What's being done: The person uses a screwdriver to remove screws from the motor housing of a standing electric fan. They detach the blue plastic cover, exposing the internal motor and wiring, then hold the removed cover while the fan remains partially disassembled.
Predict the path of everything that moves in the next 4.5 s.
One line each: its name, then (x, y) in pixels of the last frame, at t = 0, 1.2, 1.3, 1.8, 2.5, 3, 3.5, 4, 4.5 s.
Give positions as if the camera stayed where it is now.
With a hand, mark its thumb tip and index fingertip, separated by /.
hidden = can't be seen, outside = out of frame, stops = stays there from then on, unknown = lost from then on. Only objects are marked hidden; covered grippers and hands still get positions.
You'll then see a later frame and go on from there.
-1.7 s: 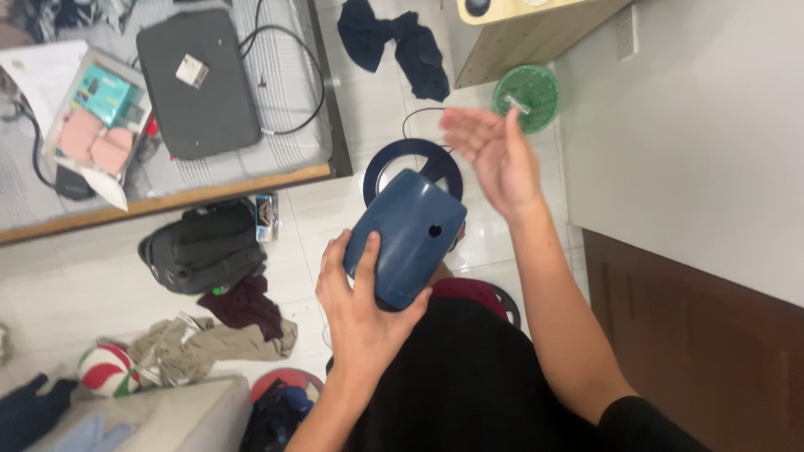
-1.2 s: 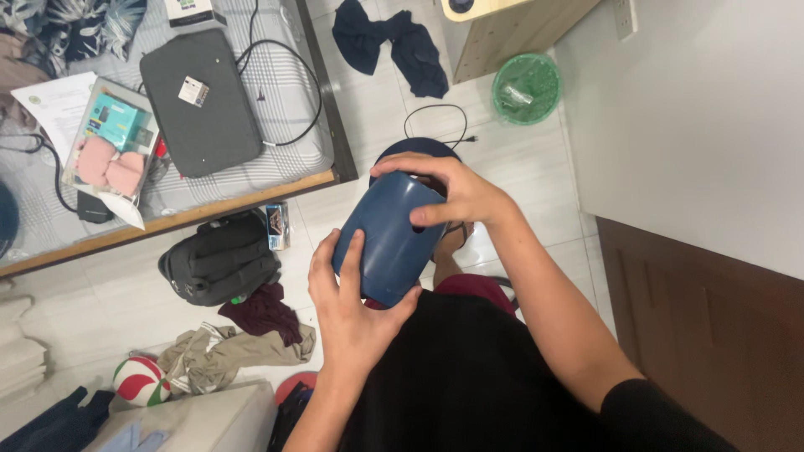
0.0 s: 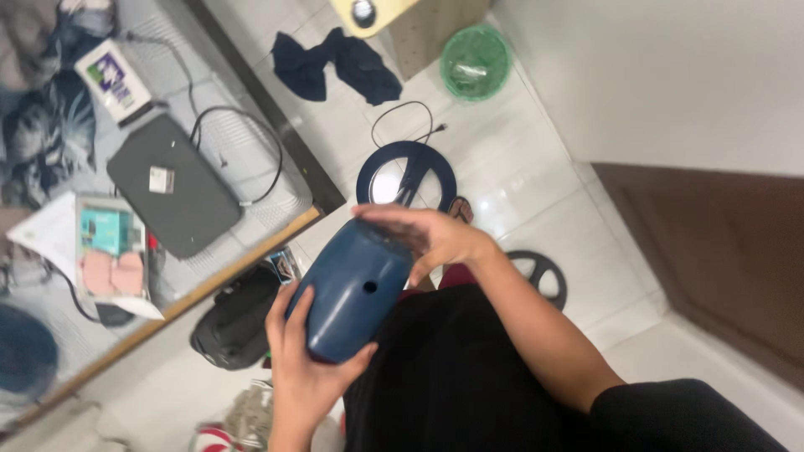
blue plastic motor cover: (348, 289) (349, 272) (353, 268) (356, 262) (378, 263) (374, 260) (367, 265) (364, 260) (368, 257)
blue standing fan with ring base: (407, 186) (379, 192) (372, 195) (335, 203) (320, 217) (371, 328) (367, 332) (366, 325) (377, 319)
left hand: (370, 346)/(309, 287) (381, 338)/(308, 272) (383, 331)/(313, 264) (302, 247)/(309, 233) (388, 189)/(393, 211) (371, 183)/(383, 210) (370, 216)/(371, 208) (368, 212)/(370, 197) (371, 205)/(369, 198)
right hand: (414, 286)/(363, 216) (401, 270)/(385, 217) (400, 276)/(387, 214) (525, 172)/(493, 160) (442, 152)/(411, 184) (426, 148)/(402, 183) (387, 186)/(369, 201) (390, 176)/(368, 191) (395, 175)/(375, 189)

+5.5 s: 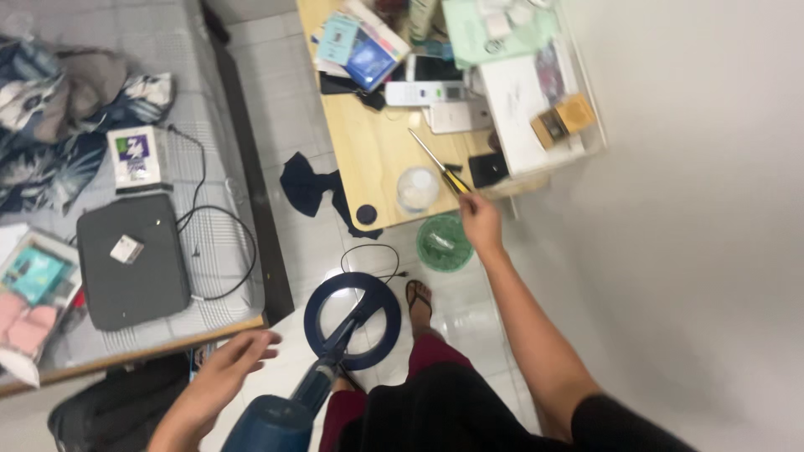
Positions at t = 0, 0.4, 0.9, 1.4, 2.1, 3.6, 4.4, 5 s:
blue plastic motor cover: (270, 426) (270, 426) (277, 387) (237, 411) (230, 413) (240, 400) (277, 396) (286, 408)
yellow and black screwdriver: (446, 173) (466, 183) (492, 195) (492, 195) (492, 195) (492, 195) (492, 195) (523, 200)
small black fan knob: (454, 167) (421, 209) (363, 283) (272, 399) (280, 389) (313, 361) (423, 246) (500, 167)
blue standing fan with ring base: (342, 336) (342, 336) (294, 328) (274, 384) (267, 389) (272, 373) (344, 332) (352, 328)
left hand: (258, 339)/(271, 343) (209, 432)/(219, 420) (272, 445)/(237, 406) outside/(212, 418) outside/(207, 421) (252, 446)/(210, 411) (320, 427)/(255, 380) (309, 444)/(280, 385)
right hand: (464, 203)/(463, 200) (499, 167)/(501, 163) (503, 216)/(507, 213) (308, 377)/(309, 367) (314, 364)/(316, 359) (356, 337)/(360, 334) (519, 169)/(518, 166) (525, 210)/(537, 191)

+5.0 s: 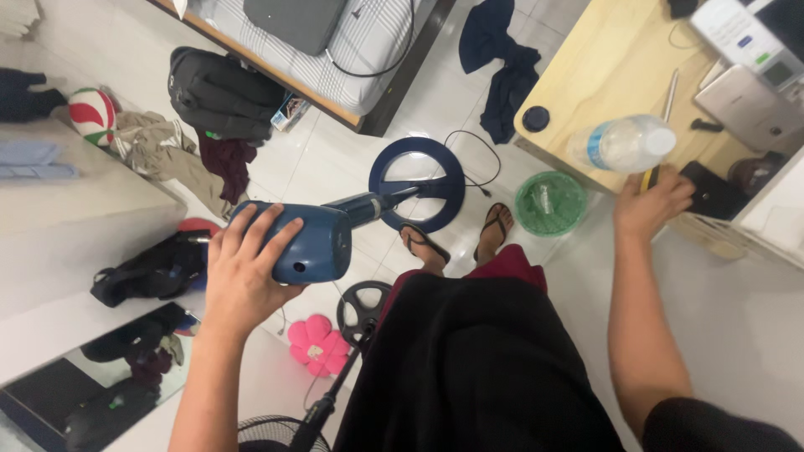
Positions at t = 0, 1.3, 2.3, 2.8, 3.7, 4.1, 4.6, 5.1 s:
blue plastic motor cover: (295, 244) (301, 236) (302, 232) (301, 234) (300, 234) (295, 235) (291, 234) (271, 262)
yellow and black screwdriver: (652, 171) (440, 257) (437, 253) (438, 252) (438, 246) (434, 236) (424, 238) (415, 237)
blue standing fan with ring base: (387, 201) (397, 195) (400, 189) (397, 190) (396, 189) (393, 194) (385, 199) (373, 219)
left hand: (303, 285)/(299, 220) (308, 275)/(301, 213) (312, 274)/(303, 213) (313, 274)/(302, 214) (313, 273)/(300, 215) (310, 276)/(301, 214) (308, 274)/(300, 213) (385, 292)/(379, 286)
right hand: (634, 181)/(666, 168) (451, 273)/(428, 247) (454, 273)/(435, 250) (455, 273)/(437, 248) (454, 264)/(434, 241) (454, 246)/(435, 217) (457, 243)/(445, 224) (441, 242)/(439, 223)

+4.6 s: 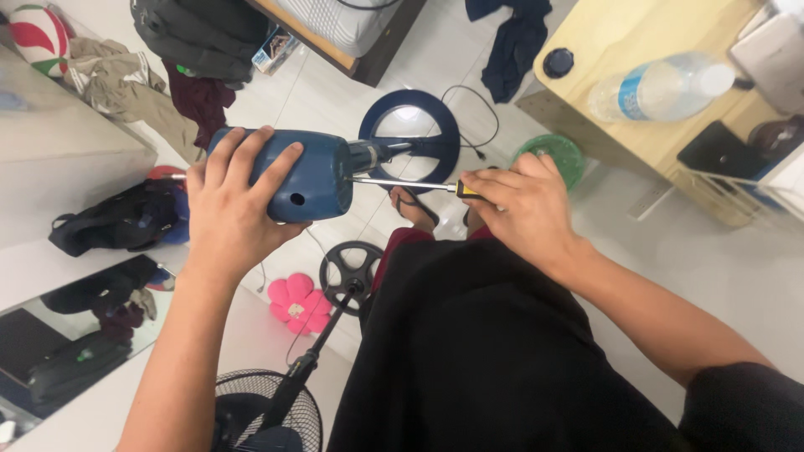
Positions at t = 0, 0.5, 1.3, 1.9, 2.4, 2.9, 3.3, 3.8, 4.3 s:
blue plastic motor cover: (286, 175) (263, 205) (263, 205) (263, 205) (263, 205) (263, 205) (263, 205) (263, 205) (270, 207)
yellow and black screwdriver: (448, 187) (443, 180) (435, 183) (432, 169) (438, 168) (432, 163) (434, 159) (435, 177) (438, 172)
blue standing fan with ring base: (389, 148) (375, 169) (375, 169) (375, 169) (375, 169) (375, 169) (375, 169) (375, 169) (382, 172)
left hand: (304, 223)/(299, 150) (393, 247)/(385, 240) (377, 171)/(389, 154) (376, 173)/(387, 160) (376, 169)/(392, 164) (379, 170)/(397, 164) (373, 175)/(390, 165) (386, 187)/(397, 171) (291, 218)/(321, 184)
right hand: (475, 199)/(464, 176) (457, 197)/(457, 175) (480, 214)/(479, 179) (467, 158)/(458, 164) (469, 158)/(463, 164) (467, 180)/(467, 147) (463, 150)/(457, 154) (467, 180)/(451, 176) (455, 163)/(453, 173)

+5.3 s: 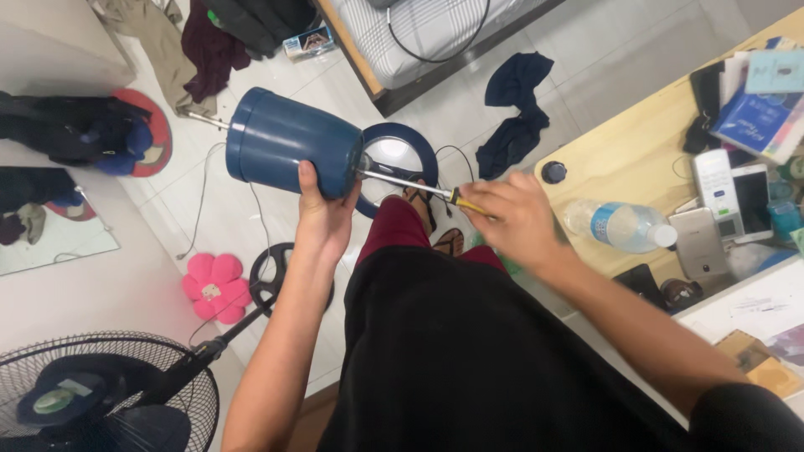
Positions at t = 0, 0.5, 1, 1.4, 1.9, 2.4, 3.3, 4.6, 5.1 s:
yellow and black screwdriver: (447, 195) (445, 207) (446, 213) (444, 214) (441, 203) (454, 197) (460, 202) stops
left hand: (301, 174)/(334, 159) (305, 170)/(337, 162) (307, 169)/(336, 159) (303, 170)/(336, 159) (356, 184)/(370, 176) (393, 177)/(402, 175) (388, 179)/(398, 166) (380, 177)/(392, 168) (376, 176)/(389, 165)
right hand: (466, 213)/(463, 196) (458, 217)/(455, 203) (448, 228)/(454, 204) (447, 233)/(444, 207) (448, 219)/(445, 204) (491, 195)/(491, 182) (497, 226)/(492, 195) (511, 231)/(507, 205) (523, 207)/(514, 204)

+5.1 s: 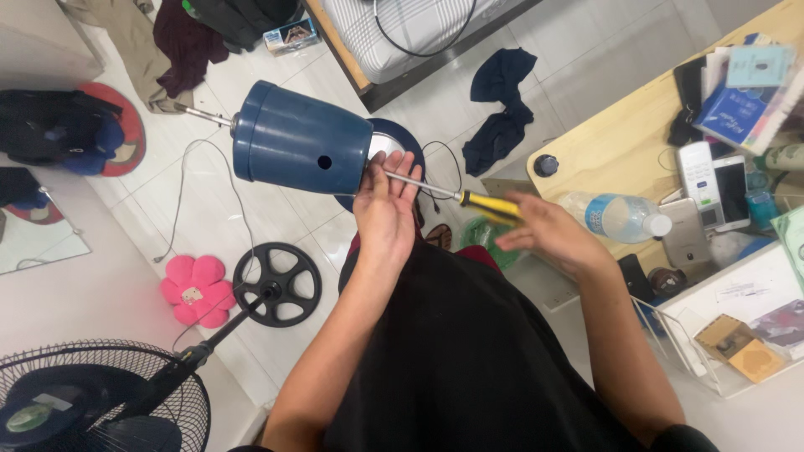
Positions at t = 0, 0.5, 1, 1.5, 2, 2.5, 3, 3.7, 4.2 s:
right hand: (521, 203)/(509, 199) (520, 201)/(496, 207) (525, 199)/(518, 180) (530, 200)/(508, 185) (517, 218)/(510, 185) (498, 233)/(506, 195) (510, 217)/(511, 185) (511, 225)/(514, 192) (511, 221)/(509, 200)

